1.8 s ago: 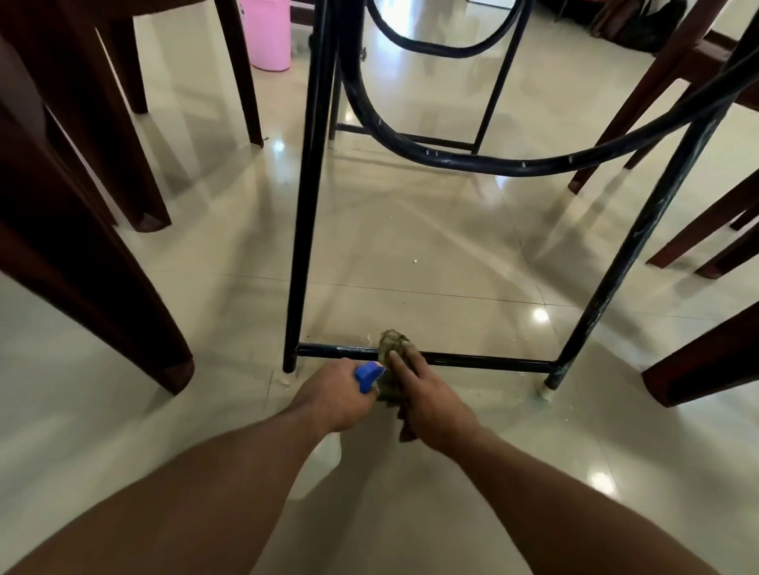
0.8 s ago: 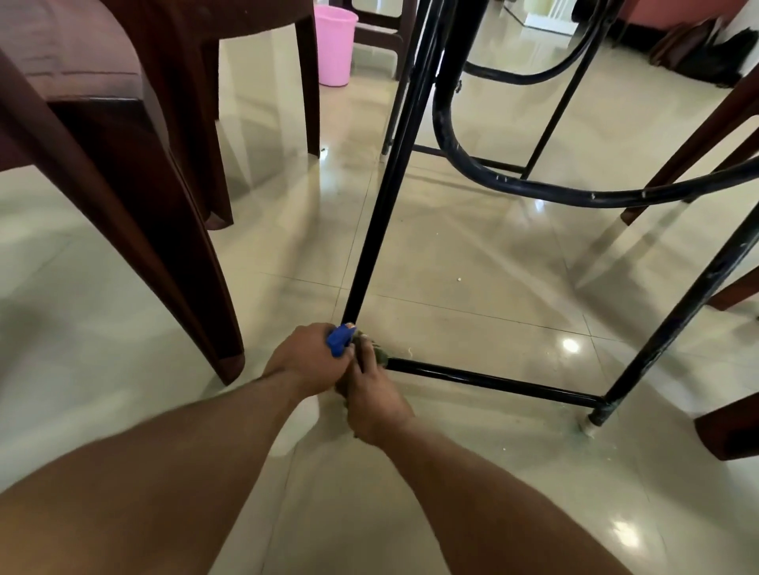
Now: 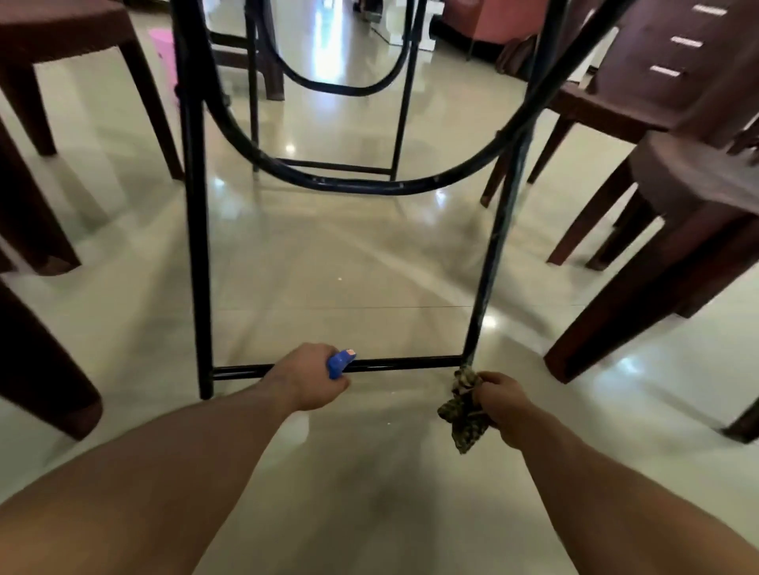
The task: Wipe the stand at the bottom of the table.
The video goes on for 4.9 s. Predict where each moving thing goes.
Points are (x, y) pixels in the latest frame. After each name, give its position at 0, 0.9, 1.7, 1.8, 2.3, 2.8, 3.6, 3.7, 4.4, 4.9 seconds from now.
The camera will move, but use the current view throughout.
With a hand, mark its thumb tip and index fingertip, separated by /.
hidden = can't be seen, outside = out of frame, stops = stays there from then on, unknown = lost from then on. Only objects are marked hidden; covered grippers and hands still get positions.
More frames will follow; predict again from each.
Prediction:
white spray bottle with blue nozzle: (338, 365) (452, 358) (455, 337) (448, 328) (480, 286) (472, 254) (477, 206) (470, 207) (443, 223) (431, 232)
green checked cloth: (465, 408) (475, 354) (488, 311) (480, 334) (505, 277) (491, 295) (517, 204) (495, 253) (509, 129) (524, 102)
left hand: (344, 379)/(333, 379) (471, 365)/(461, 367) (461, 350)/(462, 347) (457, 339)/(455, 341) (496, 289)/(487, 300) (491, 258)/(473, 273) (503, 204)/(487, 224) (493, 208)/(481, 223) (465, 223)/(459, 229) (454, 231)/(447, 241)
right hand: (479, 404)/(462, 390) (470, 366)/(472, 354) (473, 320)/(482, 308) (473, 342)/(477, 326) (485, 292)/(502, 267) (476, 303)/(480, 300) (495, 218)/(497, 215) (485, 269)/(485, 262) (504, 160)/(545, 116) (536, 119)/(557, 74)

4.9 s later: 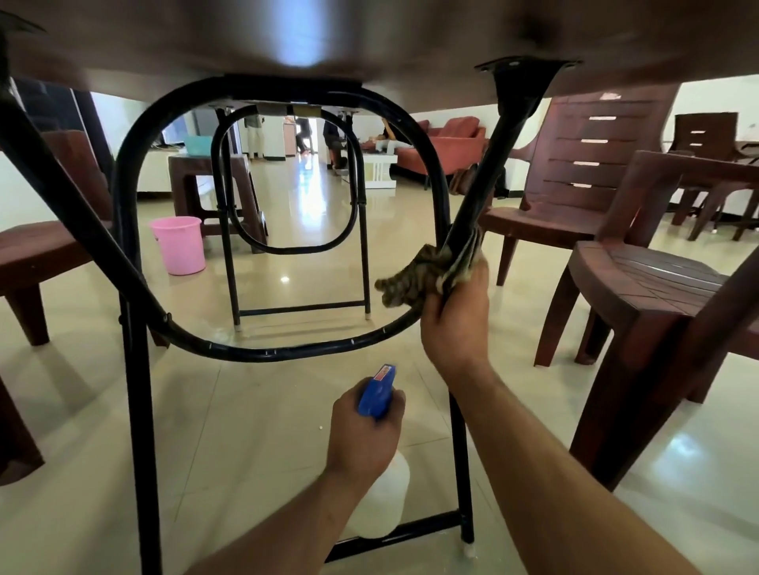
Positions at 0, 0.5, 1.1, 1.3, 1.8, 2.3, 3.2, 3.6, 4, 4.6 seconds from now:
white spray bottle with blue nozzle: (376, 395) (387, 392) (386, 391) (386, 394) (390, 402) (396, 439) (383, 443) (391, 447) (411, 465) (696, 470)
green checked cloth: (427, 275) (434, 283) (447, 298) (440, 335) (448, 408) (466, 523) (469, 541) (451, 471) (483, 471) outside
left hand: (398, 390)/(393, 402) (410, 388)/(408, 396) (406, 389)/(403, 393) (406, 391)/(402, 400) (409, 399)/(403, 412) (415, 440)/(403, 454) (401, 441)/(389, 459) (410, 446)/(400, 460) (436, 483)/(420, 483) outside
right hand: (441, 287)/(447, 251) (433, 283)/(432, 273) (439, 313)/(447, 292) (436, 353)/(457, 329) (435, 412)/(443, 408) (454, 521)/(467, 524) (462, 533)/(475, 526) (453, 470)/(457, 457) (500, 487)/(480, 460) outside/(724, 380)

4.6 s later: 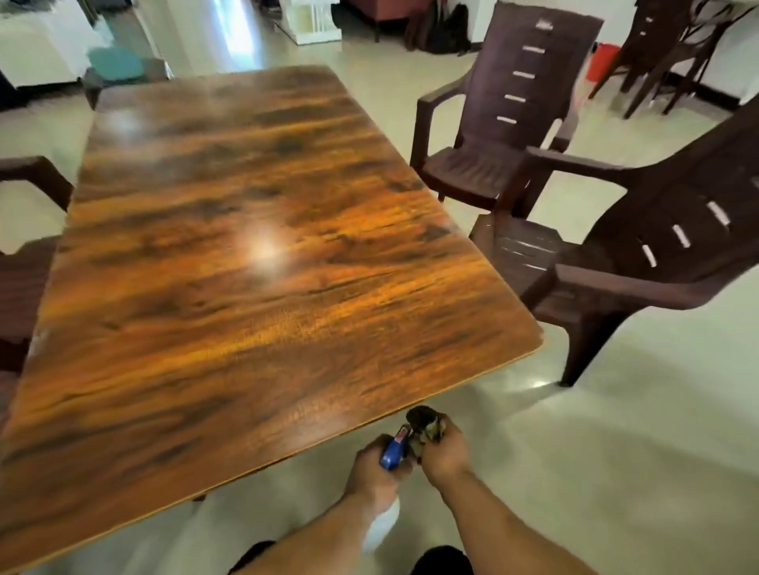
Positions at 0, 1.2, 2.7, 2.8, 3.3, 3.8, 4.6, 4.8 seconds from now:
white spray bottle with blue nozzle: (395, 452) (381, 191) (314, 125) (320, 114) (293, 73) (251, 42) (233, 15) (270, 18)
green checked cloth: (425, 427) (430, 226) (348, 183) (349, 170) (319, 112) (301, 75) (247, 70) (269, 63)
left hand: (413, 470)/(406, 459) (395, 195)/(399, 202) (318, 129)/(332, 125) (326, 116)/(338, 118) (296, 76)/(305, 72) (254, 38)/(263, 44) (227, 18)/(241, 12) (262, 21)/(271, 14)
right hand: (414, 448)/(414, 428) (434, 233)/(423, 208) (366, 185)/(333, 186) (368, 175)/(338, 182) (328, 107)/(309, 114) (305, 65)/(293, 77) (254, 65)/(237, 70) (278, 58)/(274, 71)

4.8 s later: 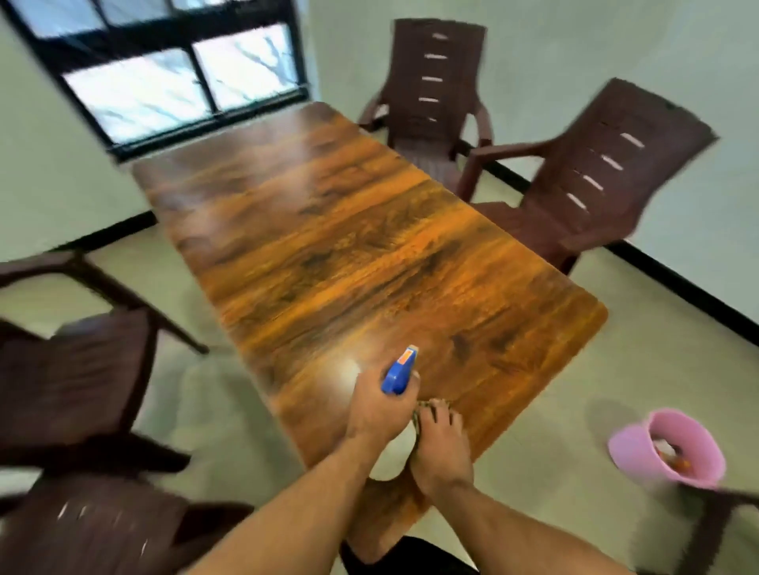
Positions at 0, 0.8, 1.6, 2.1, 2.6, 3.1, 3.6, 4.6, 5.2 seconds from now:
white spray bottle with blue nozzle: (398, 373) outside (376, 467) (371, 454) (362, 439) (358, 436) (355, 444) (361, 456) (356, 453)
green checked cloth: (425, 411) (463, 525) (402, 443) (397, 431) (362, 397) (359, 404) (349, 400) (355, 422) (359, 424)
left hand: (416, 375)/(405, 388) (459, 558)/outside (384, 462)/(384, 466) (379, 449)/(377, 455) (369, 429)/(372, 437) (364, 426)/(369, 434) (362, 436)/(364, 441) (366, 453)/(367, 455) (363, 448)/(363, 451)
right hand: (417, 432)/(413, 410) (509, 557)/(472, 534) (407, 445)/(394, 436) (398, 423)/(397, 425) (363, 403)/(356, 398) (357, 406)/(346, 406) (353, 404)/(341, 397) (358, 429)/(344, 419) (359, 428)/(350, 428)

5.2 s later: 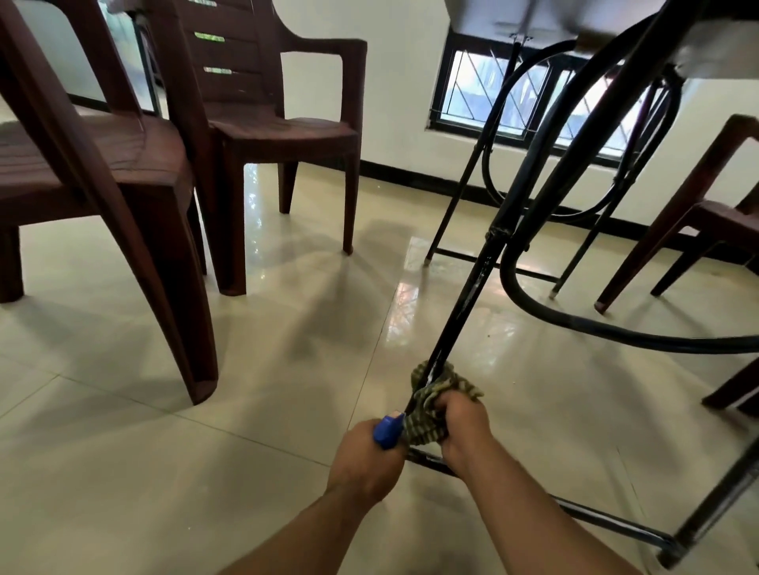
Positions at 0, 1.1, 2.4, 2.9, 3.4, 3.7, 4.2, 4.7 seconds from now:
white spray bottle with blue nozzle: (388, 432) (398, 359) (374, 395) (377, 411) (365, 425) (397, 430) (585, 531) (653, 573)
green checked cloth: (436, 400) (495, 224) (436, 353) (418, 421) (394, 464) (413, 534) outside outside
left hand: (407, 438)/(401, 445) (420, 362)/(406, 369) (394, 400)/(387, 409) (394, 420)/(392, 427) (382, 429)/(375, 439) (412, 436)/(409, 440) (604, 542)/(596, 544) outside
right hand: (429, 404)/(418, 389) (487, 261)/(494, 204) (455, 397)/(428, 347) (410, 455)/(398, 425) (385, 522)/(383, 505) (404, 522)/(402, 528) outside outside/(742, 574)

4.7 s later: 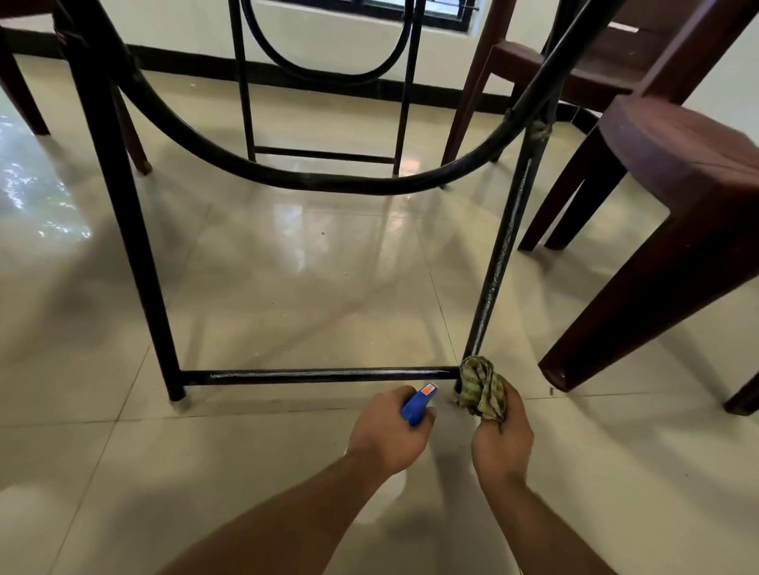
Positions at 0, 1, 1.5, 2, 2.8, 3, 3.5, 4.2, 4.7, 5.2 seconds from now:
white spray bottle with blue nozzle: (416, 405) (308, 393) (259, 392) (172, 388) (127, 412) (212, 388) (418, 409) (447, 378) (462, 359) (481, 287)
green checked cloth: (483, 389) (381, 371) (328, 380) (301, 379) (230, 392) (330, 390) (501, 421) (477, 371) (488, 334) (515, 253)
left hand: (431, 409)/(419, 420) (326, 397)/(324, 395) (276, 399)/(276, 394) (195, 390)/(192, 388) (151, 417)/(144, 422) (226, 400)/(230, 393) (432, 421)/(424, 422) (465, 387)/(463, 388) (476, 365)/(479, 376) (506, 290)/(495, 302)
right hand: (491, 413)/(494, 379) (365, 384)/(369, 351) (324, 402)/(328, 357) (278, 405)/(304, 354) (231, 433)/(216, 404) (334, 406)/(317, 384) (517, 419)/(505, 414) (478, 385)/(462, 366) (510, 311)/(478, 313) (537, 231)/(502, 234)

